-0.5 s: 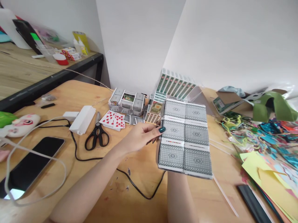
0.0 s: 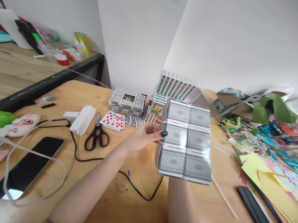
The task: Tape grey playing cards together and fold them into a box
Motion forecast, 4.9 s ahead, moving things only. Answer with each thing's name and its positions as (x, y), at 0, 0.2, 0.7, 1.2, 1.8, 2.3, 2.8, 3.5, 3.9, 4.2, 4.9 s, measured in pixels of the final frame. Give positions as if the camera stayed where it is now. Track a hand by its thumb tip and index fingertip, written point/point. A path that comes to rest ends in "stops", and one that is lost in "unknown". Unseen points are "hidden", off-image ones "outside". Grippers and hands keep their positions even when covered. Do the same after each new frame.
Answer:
grey playing-card box: (184, 141) (179, 140) (176, 125) (182, 127) (186, 125) (187, 125) (165, 134) (158, 136) (129, 111) (110, 103) (125, 119)
left hand: (168, 134)/(162, 134) (168, 134)/(168, 132) (165, 145)/(165, 119) (163, 146)/(166, 121) (169, 145)/(168, 117) (167, 145)/(168, 119) (162, 132)/(164, 124) (158, 123)/(157, 128) (132, 113)/(131, 105) (111, 102)/(111, 95) (125, 110)/(127, 104)

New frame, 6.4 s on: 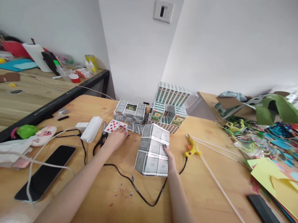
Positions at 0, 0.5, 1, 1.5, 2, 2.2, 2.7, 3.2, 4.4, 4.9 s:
grey playing-card box: (153, 150) (153, 154) (148, 157) (134, 159) (137, 153) (135, 152) (135, 151) (134, 151) (135, 154) (135, 153)
single grey-backed playing card: (118, 126) (127, 126) (156, 144) (151, 137) (160, 131) (159, 130) (171, 132) (159, 133) (154, 139) (159, 138)
left hand: (126, 134)/(127, 133) (118, 122)/(118, 129) (153, 129)/(151, 136) (143, 124)/(145, 128) (146, 132)/(147, 117) (149, 137)/(149, 116) (151, 138)/(149, 128) (148, 141)/(149, 128) (148, 133)/(150, 132) (147, 132)/(150, 129)
right hand: (164, 146)/(159, 144) (163, 148)/(158, 146) (160, 147)/(154, 145) (154, 135)/(155, 136) (163, 130)/(162, 128) (161, 130)/(160, 128) (173, 130)/(174, 127) (162, 135)/(161, 127) (155, 143)/(152, 136) (159, 139)/(159, 131)

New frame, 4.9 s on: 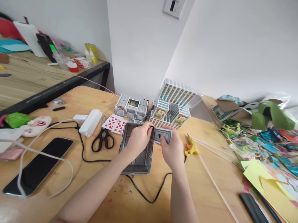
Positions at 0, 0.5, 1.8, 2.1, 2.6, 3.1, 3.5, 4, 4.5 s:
grey playing-card box: (137, 149) (136, 146) (138, 146) (141, 144) (142, 143) (148, 141) (152, 141) (151, 142) (150, 138)
single grey-backed playing card: (162, 136) (162, 135) (162, 136) (164, 135) (164, 133) (164, 131) (166, 131) (166, 130) (165, 128)
left hand: (151, 128)/(153, 126) (150, 127)/(153, 126) (152, 127)/(154, 126) (154, 129)/(156, 124) (156, 135)/(159, 121) (154, 134)/(153, 123) (158, 128)/(156, 136) (157, 129)/(150, 139) (156, 132)/(154, 137)
right hand: (163, 136)/(163, 129) (162, 132)/(159, 131) (162, 134)/(159, 129) (164, 134)/(162, 130) (161, 131)/(163, 129) (163, 130)/(164, 129) (165, 129)/(167, 129) (166, 129)/(166, 129) (170, 128)/(170, 129)

